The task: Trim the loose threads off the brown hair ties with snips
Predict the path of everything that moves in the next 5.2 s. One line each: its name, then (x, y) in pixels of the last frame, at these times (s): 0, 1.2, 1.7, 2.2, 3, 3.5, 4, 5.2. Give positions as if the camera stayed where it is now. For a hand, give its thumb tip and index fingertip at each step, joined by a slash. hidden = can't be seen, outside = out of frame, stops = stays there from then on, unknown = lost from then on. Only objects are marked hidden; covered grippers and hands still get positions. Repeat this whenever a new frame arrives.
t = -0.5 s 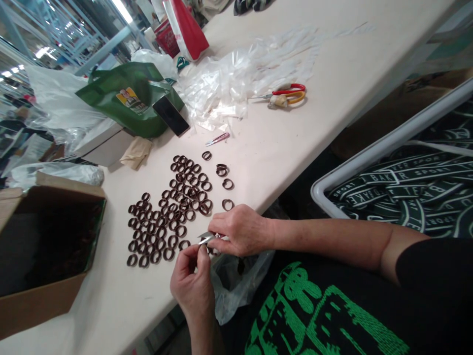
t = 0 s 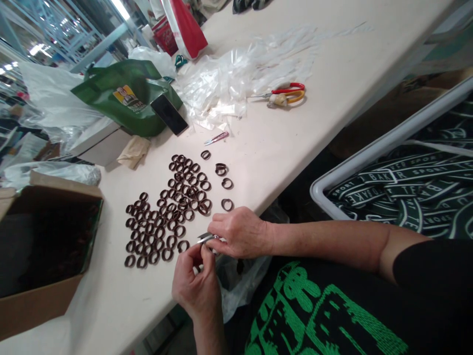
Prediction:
metal thread snips: (208, 238) (212, 250) (222, 270) (242, 166) (243, 165) (204, 225) (213, 225) (216, 233)
brown hair tie: (203, 247) (219, 273) hidden hidden hidden hidden hidden hidden
brown hair tie: hidden hidden hidden hidden (166, 179) (189, 222) (202, 240) (206, 239)
left hand: (203, 246)/(204, 247) (212, 273)/(209, 270) unknown
right hand: (207, 242)/(217, 235) (212, 264)/(216, 260) (222, 263)/(223, 260) (234, 169)/(239, 174) (235, 165)/(240, 171) (199, 238)/(200, 226) (202, 238)/(201, 238) (213, 241)/(224, 229)

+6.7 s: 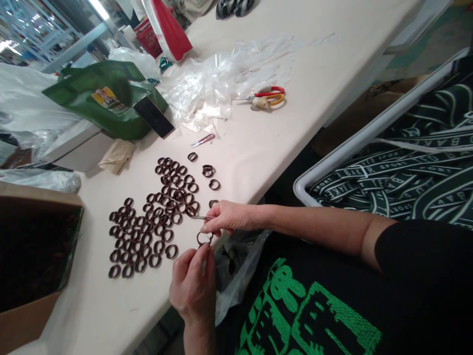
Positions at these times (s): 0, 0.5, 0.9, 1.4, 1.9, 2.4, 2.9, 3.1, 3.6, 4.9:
metal thread snips: (204, 218) (209, 214) (209, 224) (209, 237) (210, 237) (214, 238) (213, 240) (214, 239) (214, 239) (219, 250)
brown hair tie: (204, 238) (200, 240) (206, 244) (208, 247) (210, 253) (202, 249) (208, 248) (209, 247) (210, 248) hidden
left hand: (210, 255)/(203, 247) (201, 248)/(201, 251) (202, 249)/(203, 249) (204, 251)/(202, 248) (205, 254)/(206, 254) (199, 253)/(196, 249) (206, 250)/(204, 246) stops
right hand: (202, 233)/(211, 234) (201, 228)/(199, 228) (204, 242)/(202, 241) (214, 242)/(212, 242) (205, 248)/(216, 256) (210, 245)/(217, 244) (211, 246)/(219, 238) (211, 246)/(219, 237) (213, 243)/(220, 235) (217, 264)/(220, 257)

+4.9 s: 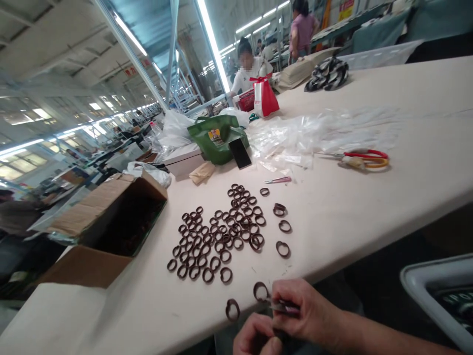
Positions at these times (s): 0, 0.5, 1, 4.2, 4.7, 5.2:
metal thread snips: (283, 307) (272, 286) (272, 191) hidden hidden hidden
right hand: (278, 324)/(283, 317) (273, 289)/(269, 288) (268, 192)/(272, 196) unknown

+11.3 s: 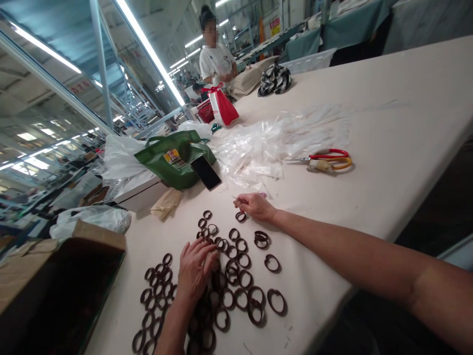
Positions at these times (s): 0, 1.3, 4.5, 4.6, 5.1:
metal thread snips: (241, 202) (239, 200) (282, 353) outside outside
brown hair tie: hidden (221, 247) outside outside outside
left hand: (214, 250)/(217, 248) (219, 245)/(219, 244) outside outside outside
right hand: (234, 203)/(237, 208) (234, 202)/(236, 207) outside outside outside

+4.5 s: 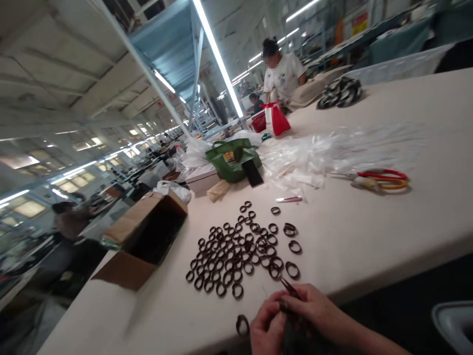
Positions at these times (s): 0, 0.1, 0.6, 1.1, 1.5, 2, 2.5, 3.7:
metal thread snips: (290, 289) (290, 294) (288, 296) (287, 297) (282, 308) (283, 308) (290, 296) outside
brown hair tie: (284, 306) (283, 308) (279, 311) (275, 313) (278, 315) (279, 316) (277, 312) outside
left hand: (283, 307)/(284, 308) (281, 307)/(283, 304) (276, 315)/(273, 305) (273, 314)/(269, 307) (275, 317)/(272, 310) (277, 319)/(274, 312) (279, 319)/(276, 313) outside
right hand: (278, 296)/(282, 311) (277, 298)/(279, 313) (281, 310)/(278, 297) (288, 299)/(298, 315) (285, 312)/(295, 322) (289, 314)/(295, 322) (293, 301)/(302, 316) outside

